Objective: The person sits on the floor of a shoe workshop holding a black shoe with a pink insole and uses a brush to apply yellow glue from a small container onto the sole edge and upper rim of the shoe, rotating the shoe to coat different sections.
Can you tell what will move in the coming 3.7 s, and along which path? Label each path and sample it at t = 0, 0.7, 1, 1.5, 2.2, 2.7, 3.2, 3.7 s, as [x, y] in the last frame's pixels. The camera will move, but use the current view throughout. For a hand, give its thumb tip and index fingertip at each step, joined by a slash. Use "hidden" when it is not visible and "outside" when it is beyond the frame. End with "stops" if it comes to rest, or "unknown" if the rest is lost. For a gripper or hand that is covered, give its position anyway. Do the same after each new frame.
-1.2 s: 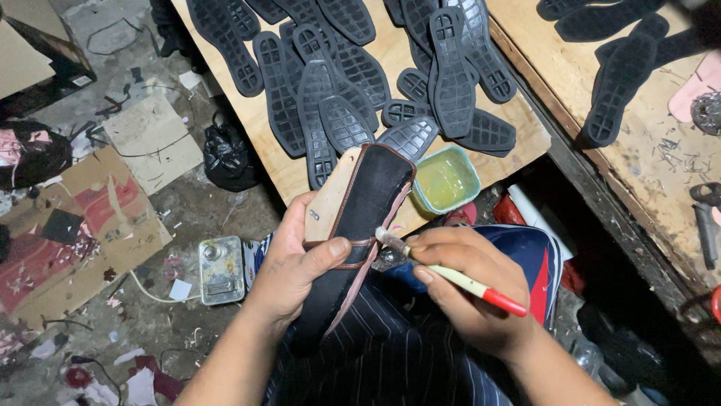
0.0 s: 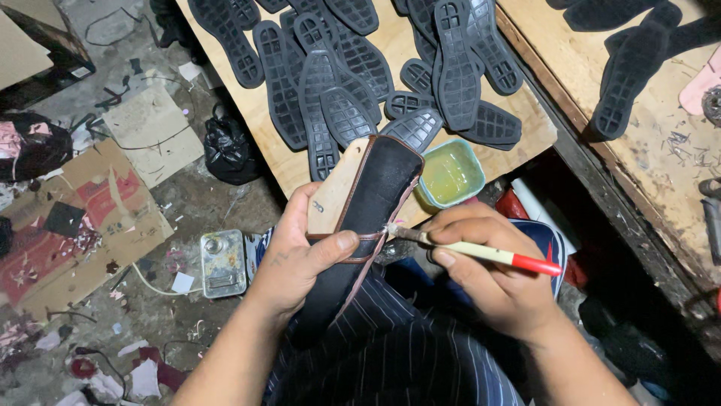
black shoe with pink insole: [360, 235] [361, 235] [354, 243] [376, 200] [390, 209] [367, 195] [338, 202] [359, 210]
glue brush with cream and red handle: [473, 250] [468, 258] [484, 239] [458, 229] [468, 264] [536, 249] [555, 231] [570, 207]
left hand: [353, 236]/[340, 184] [352, 235]/[344, 189] [339, 211]/[361, 192] [352, 161]/[399, 149] [373, 174]/[404, 162] [330, 157]/[377, 145] [312, 167]/[362, 151] [310, 188]/[384, 174]
right hand: [440, 256]/[439, 240] [435, 260]/[438, 243] [445, 240]/[447, 225] [424, 238]/[421, 221] [437, 254]/[438, 239] [522, 249]/[517, 228] [570, 226]/[546, 220] [568, 205]/[561, 190]

